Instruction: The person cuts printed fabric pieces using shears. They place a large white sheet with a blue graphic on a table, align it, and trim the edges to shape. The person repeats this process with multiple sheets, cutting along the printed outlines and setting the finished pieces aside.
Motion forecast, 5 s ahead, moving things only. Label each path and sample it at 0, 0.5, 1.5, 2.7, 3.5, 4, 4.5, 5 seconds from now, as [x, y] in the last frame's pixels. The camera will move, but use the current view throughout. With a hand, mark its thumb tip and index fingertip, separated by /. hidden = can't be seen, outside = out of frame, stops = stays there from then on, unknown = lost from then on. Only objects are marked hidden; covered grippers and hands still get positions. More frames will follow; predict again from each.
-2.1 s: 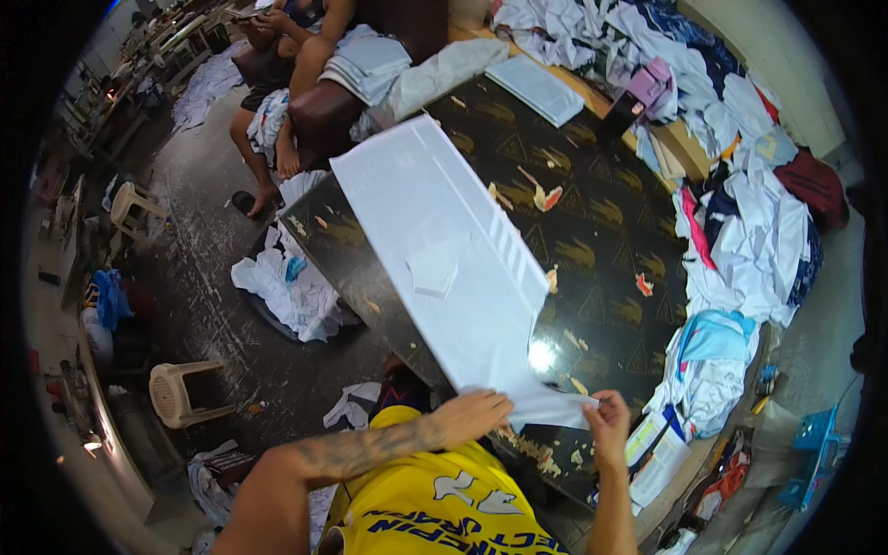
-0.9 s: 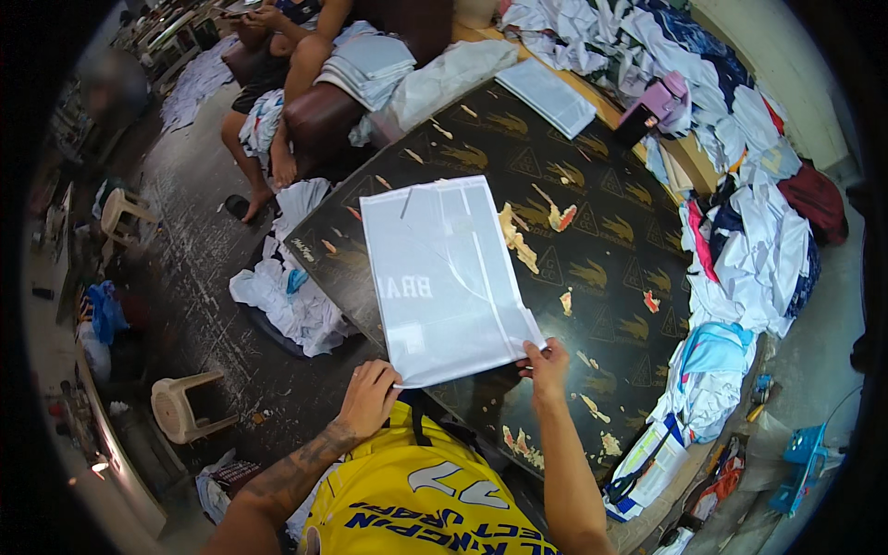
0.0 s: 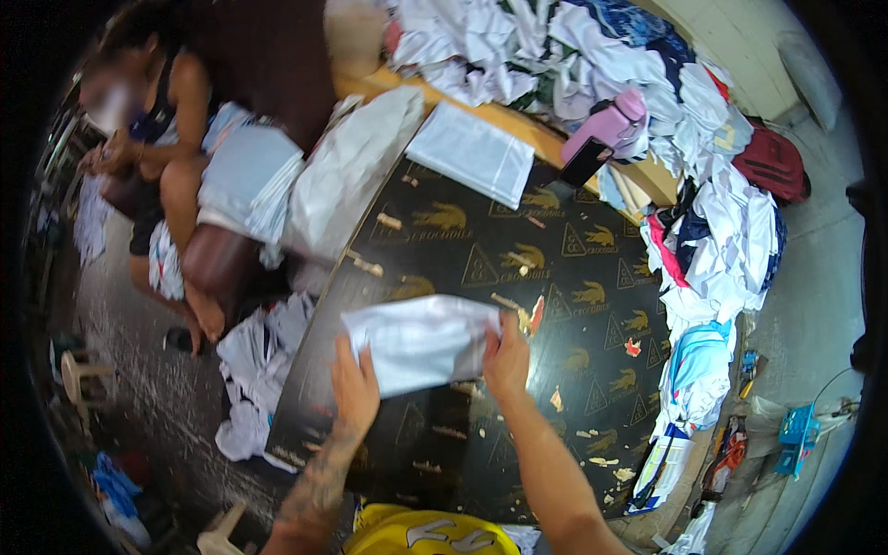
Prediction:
white fabric panel with faint stripes: [420, 343] [478, 149] stops
white sheet with blue 'We Strike' jersey front print: hidden hidden [724, 256] [608, 470] [474, 388] [484, 404] [553, 348] [559, 383]
white sheet with blue number 24 jersey back print: hidden hidden hidden [367, 546] [346, 505] [352, 470] [361, 428] [380, 455]
large black shears: [653, 469] [653, 469] [653, 469] [653, 469] [653, 469] [653, 469] [653, 469] [646, 497]
left hand: [364, 349]/[352, 337] [423, 130]/[417, 120] [506, 326]/[505, 287] [73, 207]/[72, 183] [322, 409]/[289, 382] [398, 288]/[370, 253] [454, 408]/[428, 370] [517, 519]/[515, 514]
right hand: [491, 329]/[497, 320] [520, 174]/[534, 174] [717, 267]/[723, 271] [763, 415]/[768, 398] [547, 493]/[570, 464] [532, 453]/[560, 423] [617, 494]/[640, 488] [633, 511]/[630, 514]

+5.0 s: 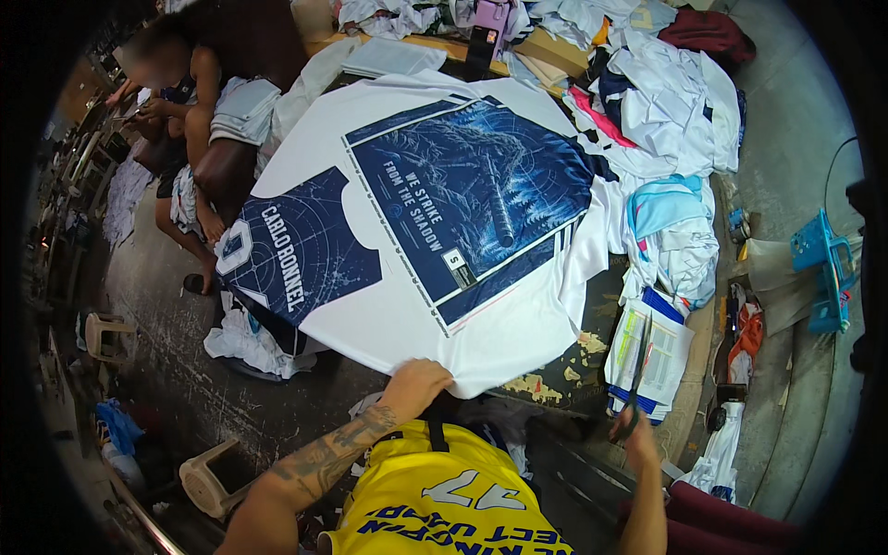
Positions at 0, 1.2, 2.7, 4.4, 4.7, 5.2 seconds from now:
white sheet with blue 'We Strike' jersey front print: [465, 201] [481, 212] [495, 236] [590, 221] [662, 150] [662, 150]
white sheet with blue number 24 jersey back print: [291, 257] [300, 249] [302, 303] [295, 298] [302, 276] [435, 271]
large black shears: [634, 388] [462, 367] [366, 191] hidden [641, 363] [641, 363]
left hand: [447, 386]/[446, 380] [445, 400]/[446, 393] [449, 381]/[463, 397] [351, 312]/[329, 300] [284, 274]/[287, 269] [328, 227]/[313, 197]
right hand: [622, 413]/[620, 420] [456, 410]/[477, 420] [351, 226]/[385, 251] [589, 243]/[598, 210] [392, 261]/[410, 219] [552, 360]/[573, 361]

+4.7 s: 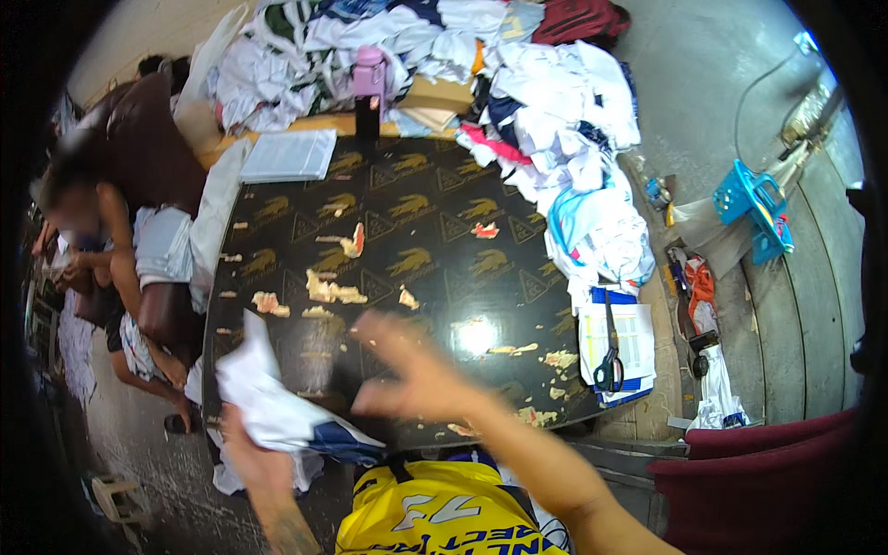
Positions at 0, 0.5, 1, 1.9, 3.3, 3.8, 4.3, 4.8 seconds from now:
white sheet with blue number 24 jersey back print: [284, 402] [400, 356] [380, 377] [396, 333] [389, 324] [390, 308] [411, 316] [398, 317]
left hand: [273, 414]/[272, 407] [288, 350]/[263, 326] [270, 310]/[245, 286] [237, 452]/[257, 460] [267, 229]/[258, 231] [343, 275]/[338, 247] [474, 267]/[476, 251] [315, 382]/[280, 363]
right hand: [373, 386]/[371, 340] [534, 388]/[552, 380] [488, 307]/[500, 276] [528, 438]/[535, 435] [555, 256]/[567, 262] [553, 294]/[559, 297] [548, 384]/[557, 395] [556, 387]/[565, 396]

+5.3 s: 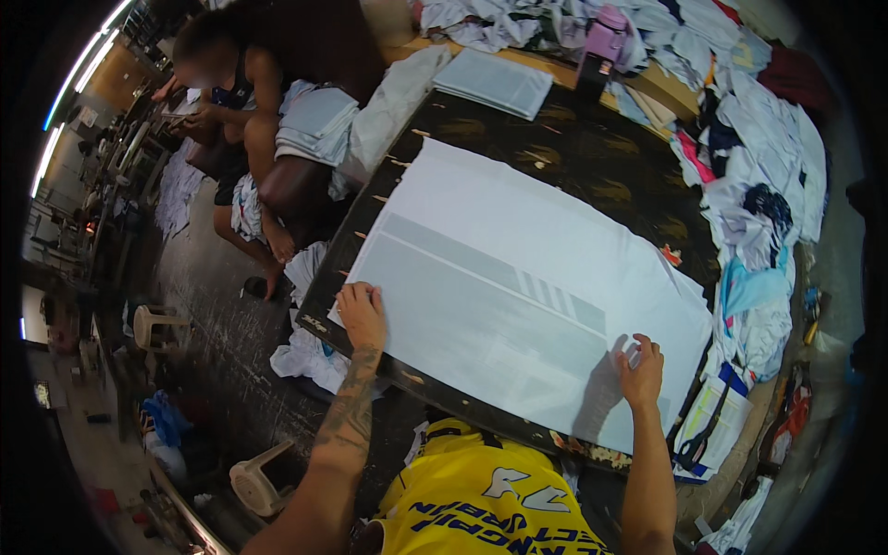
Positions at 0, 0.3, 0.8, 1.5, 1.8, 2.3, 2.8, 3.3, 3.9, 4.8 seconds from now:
white sheet with blue 'We Strike' jersey front print: [756, 222] [756, 222] [756, 222] [756, 222] [756, 222] [822, 229] [644, 408] [627, 481] [482, 462] [511, 325]
white sheet with blue number 24 jersey back print: [520, 291] [507, 288] [528, 296] [546, 308] [546, 308] [546, 308] [546, 308] [546, 308] [546, 308] hidden
left hand: [376, 290]/[368, 289] [375, 303]/[368, 305] [431, 198]/[429, 170] [644, 313]/[657, 292] [677, 285]/[691, 258] [657, 275]/[647, 257] [688, 339]/[684, 335] outside/[638, 493] [285, 430]/[282, 413] [415, 137]/[414, 125]
right hand: [624, 361]/[639, 344] [620, 360]/[637, 342] [619, 396]/[627, 389] [669, 371]/[678, 357] [732, 303]/[738, 300] [864, 242]/[863, 229] [747, 414]/[758, 388] outside [665, 531]/[670, 521] [731, 299]/[730, 312]

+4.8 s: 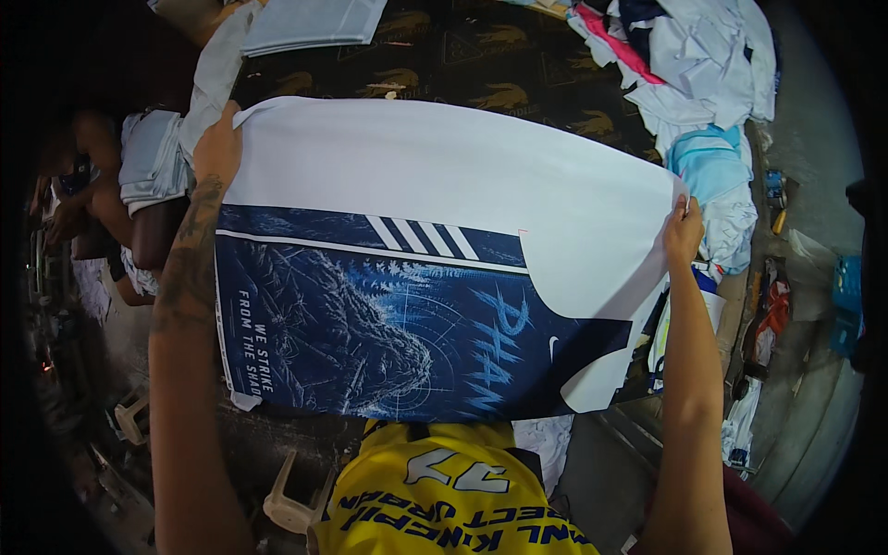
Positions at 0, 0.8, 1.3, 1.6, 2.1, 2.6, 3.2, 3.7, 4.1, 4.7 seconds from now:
white sheet with blue 'We Strike' jersey front print: [430, 277] [418, 276] [431, 293] [452, 362] [454, 268] [451, 268] [489, 270] [442, 261] [412, 266] [405, 254]
left hand: [235, 129]/[231, 115] [253, 398]/[261, 397] [299, 393]/[300, 383] [209, 359]/[200, 339] [270, 140]/[265, 146] [278, 121]/[265, 124] [576, 279]/[588, 258] [360, 331]/[345, 323] [242, 314]/[234, 315] [242, 335]/[235, 335]
right hand: [683, 197]/[683, 209] [559, 421]/[557, 417] [546, 427]/[551, 416] [648, 447]/[657, 435] [683, 257]/[676, 268] [646, 210]/[646, 222] [600, 375]/[610, 381] [603, 369]/[611, 378] [618, 363]/[625, 373] [621, 376]/[627, 386]

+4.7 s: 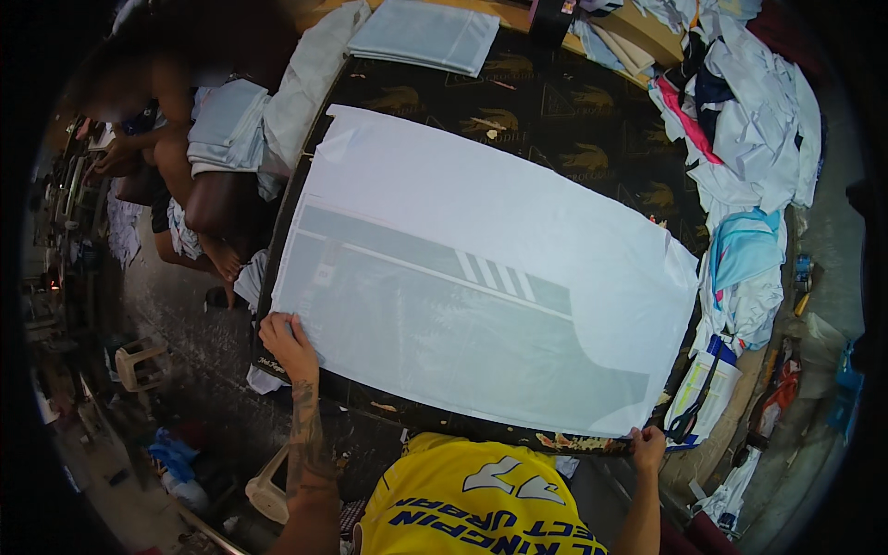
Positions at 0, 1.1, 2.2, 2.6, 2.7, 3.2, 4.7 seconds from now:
white sheet with blue 'We Strike' jersey front print: [479, 277] [476, 297] [570, 326] [600, 332] [596, 333] [590, 319] [603, 349]
large black shears: [692, 407] [692, 407] [692, 407] [692, 407] [692, 407] [692, 407] [568, 497]
left hand: [293, 316]/[285, 314] [272, 309]/[261, 306] [591, 359]/[616, 338] [653, 301]/[659, 299] [649, 302]/[657, 299] [495, 407]/[507, 396] [588, 423]/[591, 418]
right hand: [635, 430]/[639, 439] [656, 420]/[660, 429] [619, 432]/[626, 423] [628, 437]/[628, 446] [622, 435]/[624, 444] [648, 409]/[645, 421] [546, 506]/[546, 497]

